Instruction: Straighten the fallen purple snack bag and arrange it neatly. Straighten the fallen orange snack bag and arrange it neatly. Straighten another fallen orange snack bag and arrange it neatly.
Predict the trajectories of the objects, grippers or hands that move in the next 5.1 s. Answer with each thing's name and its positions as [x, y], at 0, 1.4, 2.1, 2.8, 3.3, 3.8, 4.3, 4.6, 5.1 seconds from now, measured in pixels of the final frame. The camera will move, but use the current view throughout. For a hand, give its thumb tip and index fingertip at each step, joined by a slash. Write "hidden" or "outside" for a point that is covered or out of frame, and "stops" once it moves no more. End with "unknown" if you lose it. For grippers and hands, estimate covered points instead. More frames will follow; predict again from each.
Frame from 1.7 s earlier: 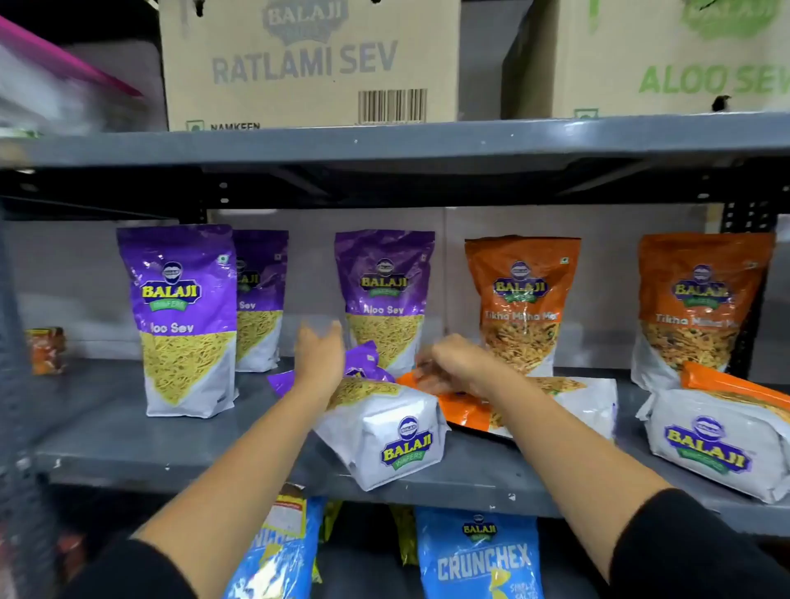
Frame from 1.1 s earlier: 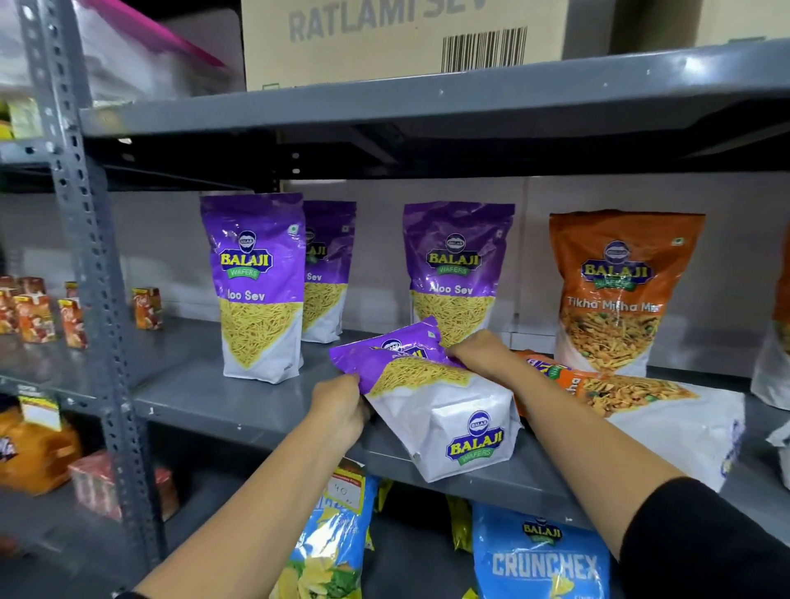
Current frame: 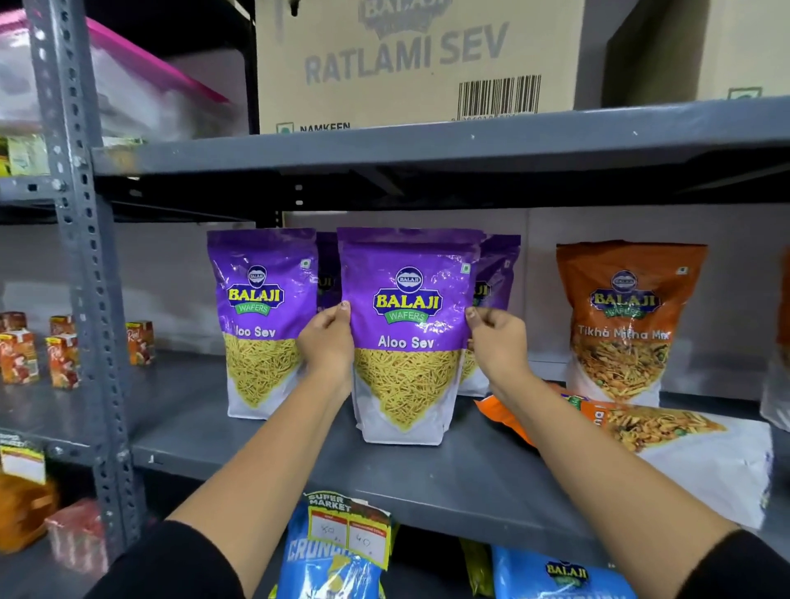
orange Tikha Mitha Mix snack bag: [648, 438] [621, 418] [618, 362] [580, 351] [565, 349] [549, 347] stops
left hand: [346, 305]/[346, 306] [534, 374]/[553, 376] [532, 270]/[548, 271] [514, 274]/[533, 281] [502, 293]/[520, 304] [654, 339]/[631, 289] outside outside outside
right hand: [470, 308]/[461, 317] [645, 392]/[645, 403] [718, 388]/[695, 388] [662, 371]/[637, 371] [632, 385]/[624, 390] [774, 405]/[759, 400] outside outside outside

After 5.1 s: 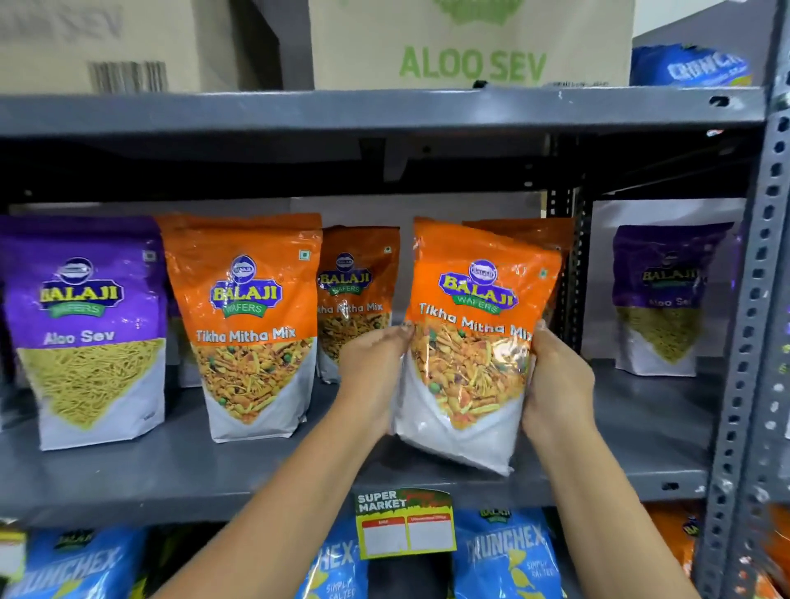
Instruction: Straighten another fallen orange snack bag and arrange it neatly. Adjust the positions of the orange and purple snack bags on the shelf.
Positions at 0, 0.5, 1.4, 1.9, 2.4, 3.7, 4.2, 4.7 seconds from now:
orange Tikha Mitha Mix snack bag: [247, 327] [247, 327] [247, 327] [247, 327] [247, 327] [247, 327] [287, 326] [333, 324]
orange Tikha Mitha Mix snack bag: [473, 343] [422, 327] [454, 329] [472, 327] [519, 325] [542, 324] stops
left hand: [414, 331]/[421, 335] [351, 342]/[358, 336] [388, 353]/[395, 345] [428, 349]/[449, 353] [489, 356]/[495, 355] [167, 377]/[188, 357] [221, 371]/[262, 365] [280, 370]/[318, 371]
right hand: [523, 321]/[508, 325] [495, 295]/[478, 298] [532, 325]/[509, 328] [545, 335]/[514, 358] [570, 342]/[557, 351] [334, 362]/[334, 366] [349, 353]/[329, 364] [395, 355]/[369, 362]

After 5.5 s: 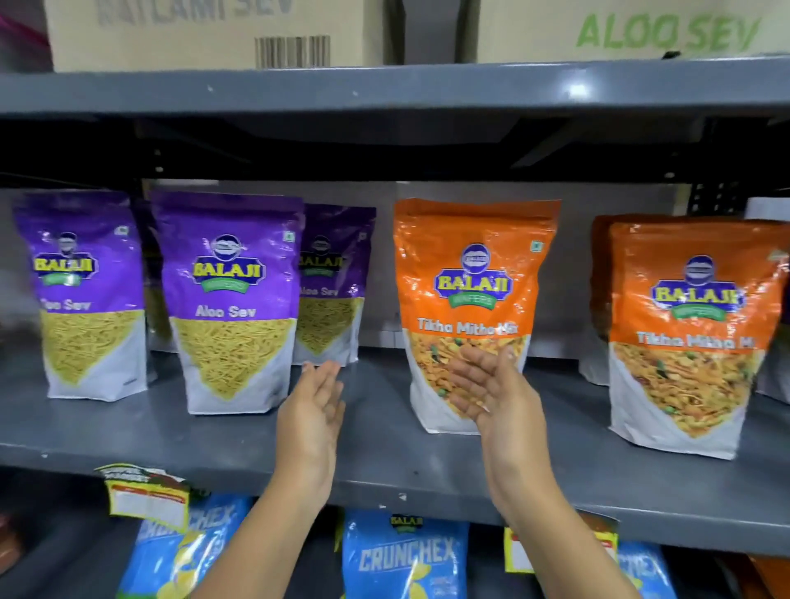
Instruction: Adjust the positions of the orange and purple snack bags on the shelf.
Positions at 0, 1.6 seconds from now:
purple Aloo Sev snack bag: [230, 305] [317, 316]
left hand: [314, 366]/[333, 357] [217, 341]/[254, 361]
right hand: [500, 347]/[459, 350] [306, 358]/[315, 355]

